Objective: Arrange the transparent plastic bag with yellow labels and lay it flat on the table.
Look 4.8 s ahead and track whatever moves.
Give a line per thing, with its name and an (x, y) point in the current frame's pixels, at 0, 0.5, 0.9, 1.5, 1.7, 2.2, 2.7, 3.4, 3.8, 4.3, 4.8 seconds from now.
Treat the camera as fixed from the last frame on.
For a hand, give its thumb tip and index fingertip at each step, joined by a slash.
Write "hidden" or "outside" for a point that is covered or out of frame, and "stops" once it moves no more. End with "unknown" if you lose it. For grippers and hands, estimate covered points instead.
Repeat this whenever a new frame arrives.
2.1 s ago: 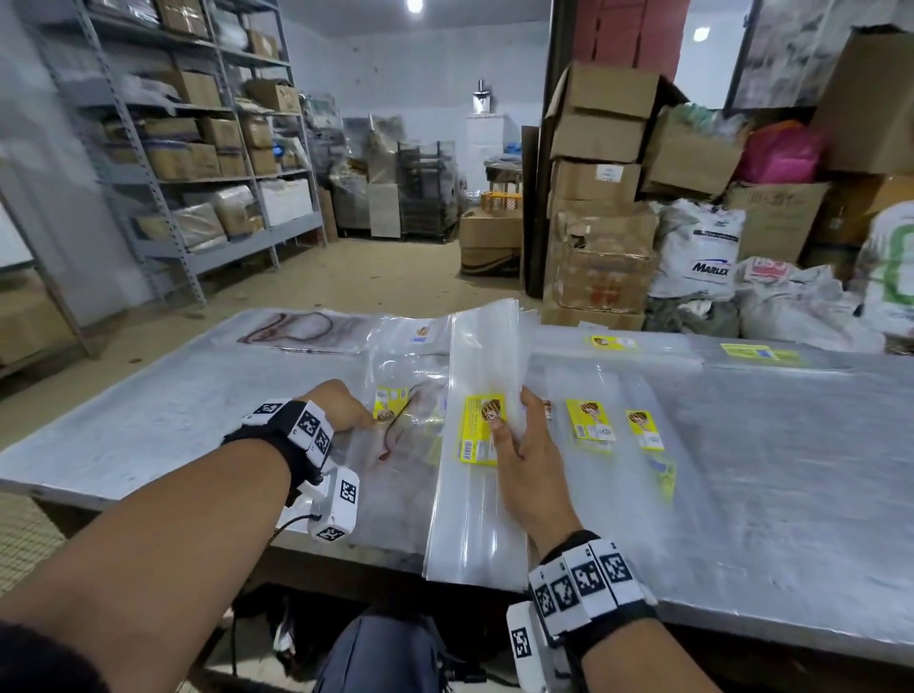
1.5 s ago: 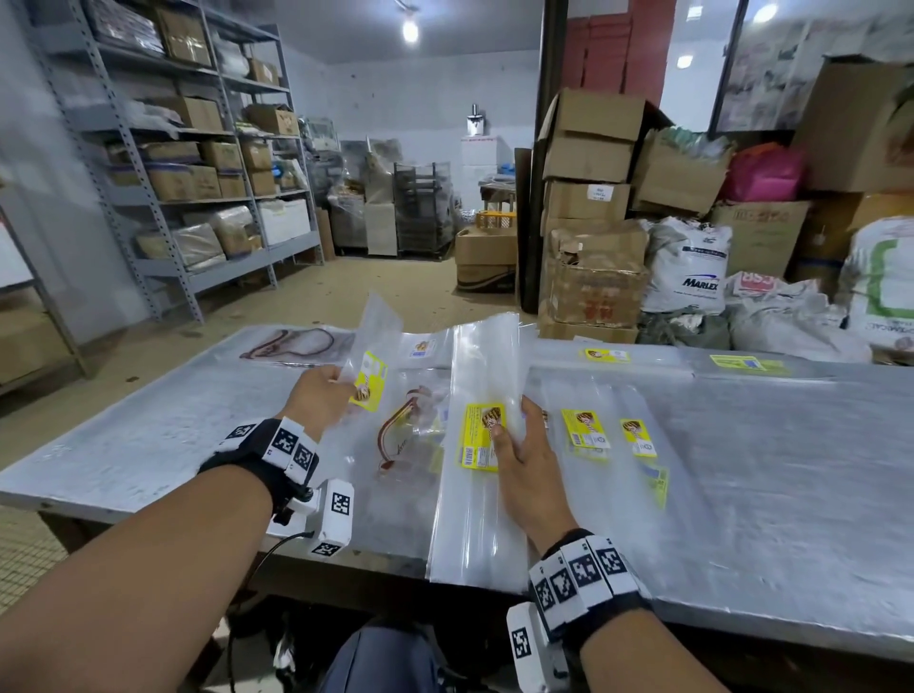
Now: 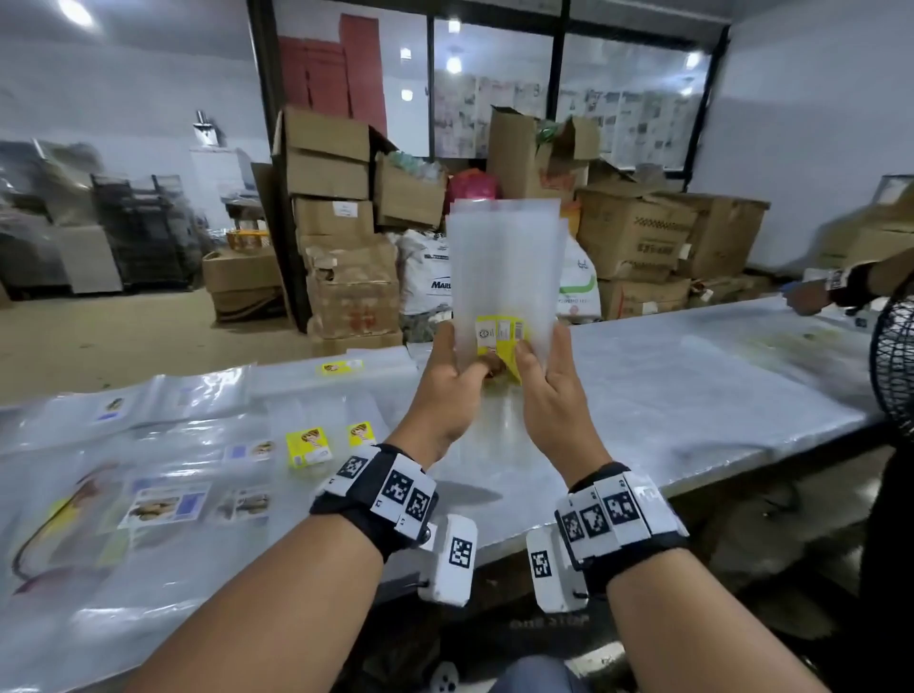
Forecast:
stack of clear plastic bags with yellow labels: (503, 340) (518, 380) (523, 382) (521, 385) (523, 385) (528, 384) (531, 385) (526, 384) (513, 379) (461, 407) (458, 409)
clear plastic bag with yellow label: (308, 449) (308, 449) (308, 449) (308, 449) (308, 449) (308, 449) (308, 449) (308, 449) (308, 449) (308, 449) (326, 482)
left hand: (488, 363)/(483, 335) (494, 424)/(489, 405) (495, 432)/(489, 410) (497, 432)/(492, 410) (497, 435)/(491, 410) (497, 437)/(498, 411) (498, 433)/(496, 407) (499, 434)/(497, 412) (484, 416)/(475, 397) (321, 499)/(380, 466) (327, 465)/(345, 453)
right hand: (523, 341)/(523, 319) (530, 408)/(534, 395) (532, 423)/(538, 406) (533, 424)/(541, 409) (533, 424)/(544, 409) (540, 424)/(551, 408) (540, 423)/(548, 409) (534, 398)/(542, 387) (519, 394)/(527, 383) (471, 421)/(478, 407) (468, 424)/(477, 407)

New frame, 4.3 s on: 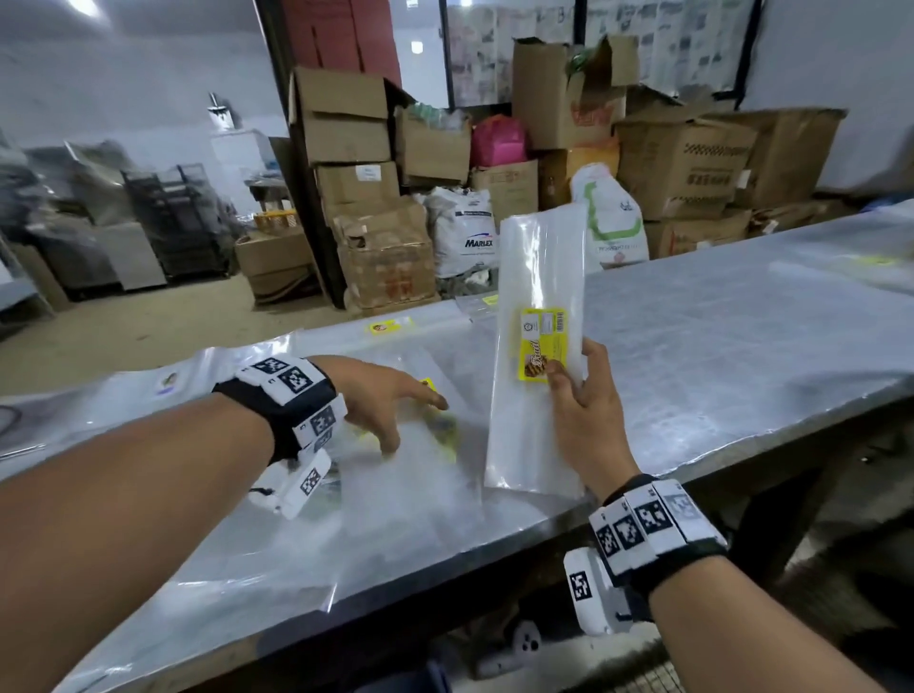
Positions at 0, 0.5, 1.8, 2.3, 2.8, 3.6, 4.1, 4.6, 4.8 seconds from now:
stack of clear plastic bags with yellow labels: (538, 349) (535, 351) (544, 343) (569, 337) (589, 317) (587, 313) (597, 278) (595, 302) (585, 315)
clear plastic bag with yellow label: (386, 460) (392, 443) (475, 352) (548, 342) hidden hidden hidden hidden hidden
left hand: (391, 460)/(449, 422) (391, 424)/(410, 411) (465, 300)/(471, 292) (531, 287)/(533, 283) (559, 305)/(549, 284) (558, 323)/(544, 294) (561, 289)/(540, 258) (558, 322)/(553, 297) (555, 330)/(547, 312)
right hand: (552, 365)/(559, 347) (550, 367)/(558, 347) (548, 357)/(553, 348) (591, 313)/(571, 312) (606, 315)/(607, 309) (604, 320)/(608, 310) (612, 284)/(625, 270) (603, 323)/(613, 312) (595, 319)/(603, 306)

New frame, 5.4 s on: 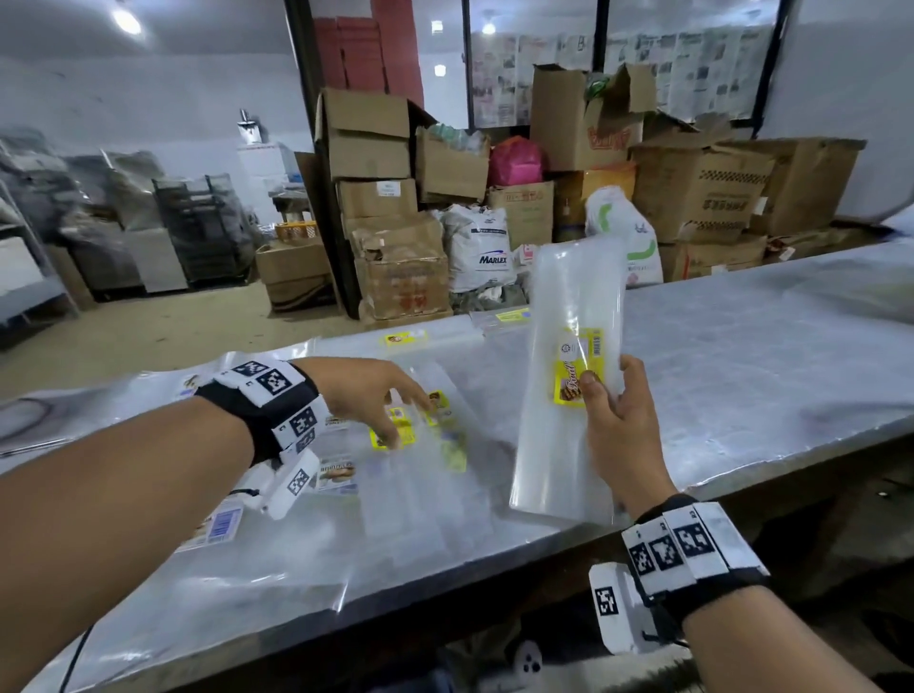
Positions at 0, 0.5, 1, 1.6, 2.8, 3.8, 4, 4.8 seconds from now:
stack of clear plastic bags with yellow labels: (574, 374) (575, 371) (570, 370) (571, 369) (621, 306) (630, 282) (626, 290) (604, 322)
clear plastic bag with yellow label: (394, 432) (404, 434) (396, 438) (387, 429) (607, 315) hidden hidden hidden
left hand: (398, 444)/(430, 409) (412, 438)/(422, 421) (398, 440)/(434, 423) (409, 413)/(404, 413) (589, 278)/(585, 255) (602, 312)/(596, 296) (598, 317)/(595, 298) (583, 340)/(577, 321)
right hand: (584, 371)/(592, 362) (587, 369)/(595, 361) (584, 369)/(591, 359) (587, 370)/(594, 360) (671, 289)/(640, 285) (657, 310)/(659, 306) (650, 321)/(654, 318) (628, 342)/(631, 336)

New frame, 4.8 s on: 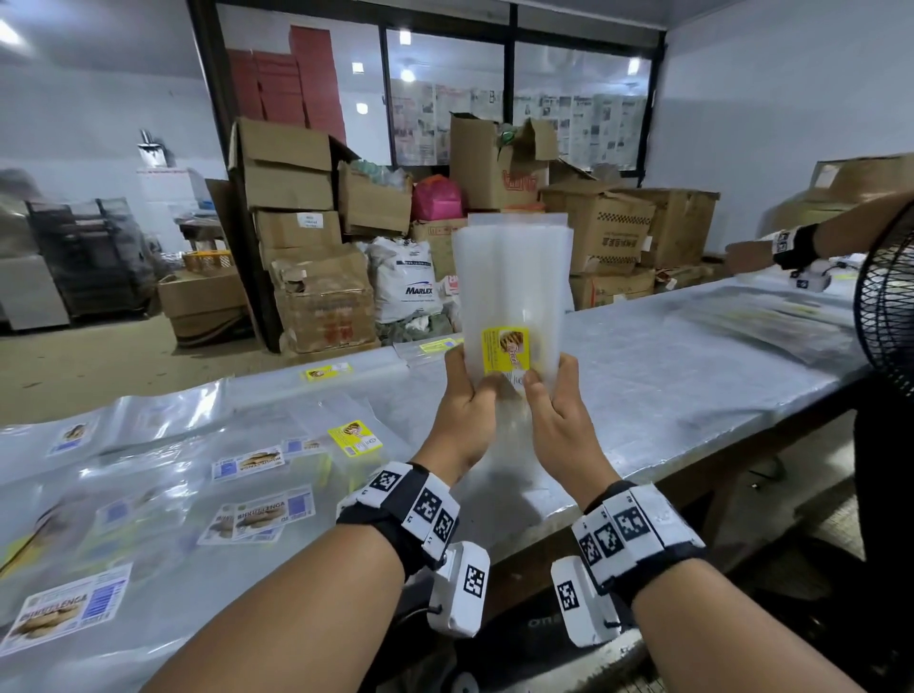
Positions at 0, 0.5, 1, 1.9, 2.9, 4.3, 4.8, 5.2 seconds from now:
stack of clear plastic bags with yellow labels: (510, 353) (521, 359) (501, 402) (499, 421) (495, 437) (509, 369) (508, 344) (499, 375)
clear plastic bag with yellow label: (354, 439) (354, 439) (354, 439) (356, 407) (493, 445) hidden hidden hidden
left hand: (493, 369)/(487, 353) (494, 386)/(493, 369) (381, 427)/(399, 410) (381, 389)/(379, 392) (488, 385)/(485, 390) (487, 373)/(478, 351) (479, 360)/(473, 340) (471, 383)/(467, 367)
right hand: (531, 370)/(534, 365) (533, 370)/(540, 364) (516, 393)/(521, 382) (515, 414)/(521, 400) (539, 394)/(517, 400) (529, 387)/(534, 370) (525, 361)/(527, 353) (514, 384)/(516, 377)

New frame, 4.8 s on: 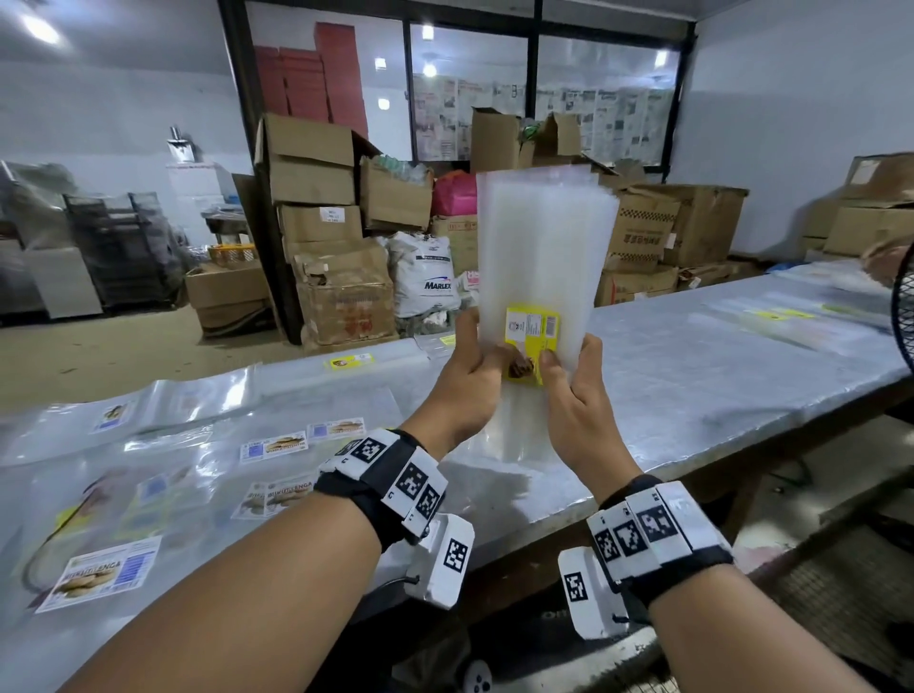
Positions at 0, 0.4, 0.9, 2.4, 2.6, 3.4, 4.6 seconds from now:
stack of clear plastic bags with yellow labels: (533, 334) (522, 365) (523, 368) (501, 386) (488, 388) (484, 338) (377, 431)
left hand: (503, 349)/(498, 330) (495, 372)/(491, 357) (499, 385)/(489, 374) (451, 347)/(422, 307) (425, 295)/(385, 252) (461, 384)/(462, 351) (298, 445)/(321, 416)
right hand: (549, 351)/(552, 343) (537, 374)/(540, 367) (540, 394)/(545, 385) (524, 391)/(526, 374) (506, 393)/(508, 378) (497, 358)/(511, 335) (439, 427)/(453, 423)

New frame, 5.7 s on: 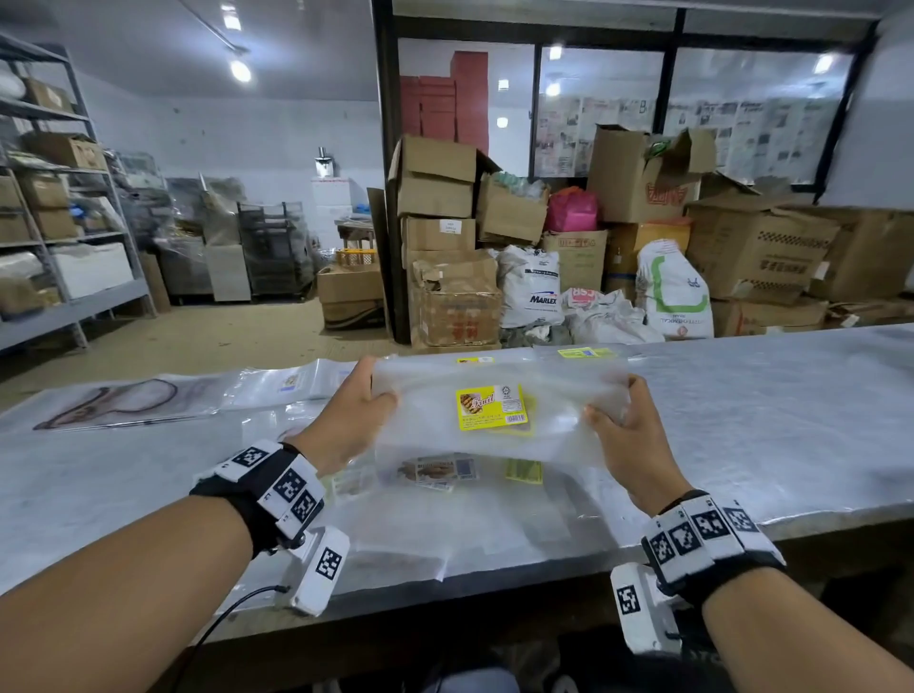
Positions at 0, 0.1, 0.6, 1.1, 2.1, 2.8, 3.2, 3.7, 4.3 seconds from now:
stack of clear plastic bags with yellow labels: (493, 409) (491, 412) (488, 414) (480, 437) (594, 374) (632, 405) (634, 381) (674, 380) (681, 368)
left hand: (392, 395)/(398, 384) (391, 400)/(395, 390) (396, 380)/(400, 387) (398, 387)/(401, 393) (509, 359)/(508, 335) (575, 412)/(580, 357) (622, 397)/(609, 389) (681, 382)/(686, 369) (666, 364)/(660, 350)
right hand: (591, 405)/(600, 379) (589, 407)/(598, 386) (583, 410)/(592, 388) (570, 430)/(565, 418) (695, 377)/(703, 358) (716, 386)/(718, 370) (713, 345)/(733, 306) (721, 331)/(711, 367) (705, 375)/(696, 376)

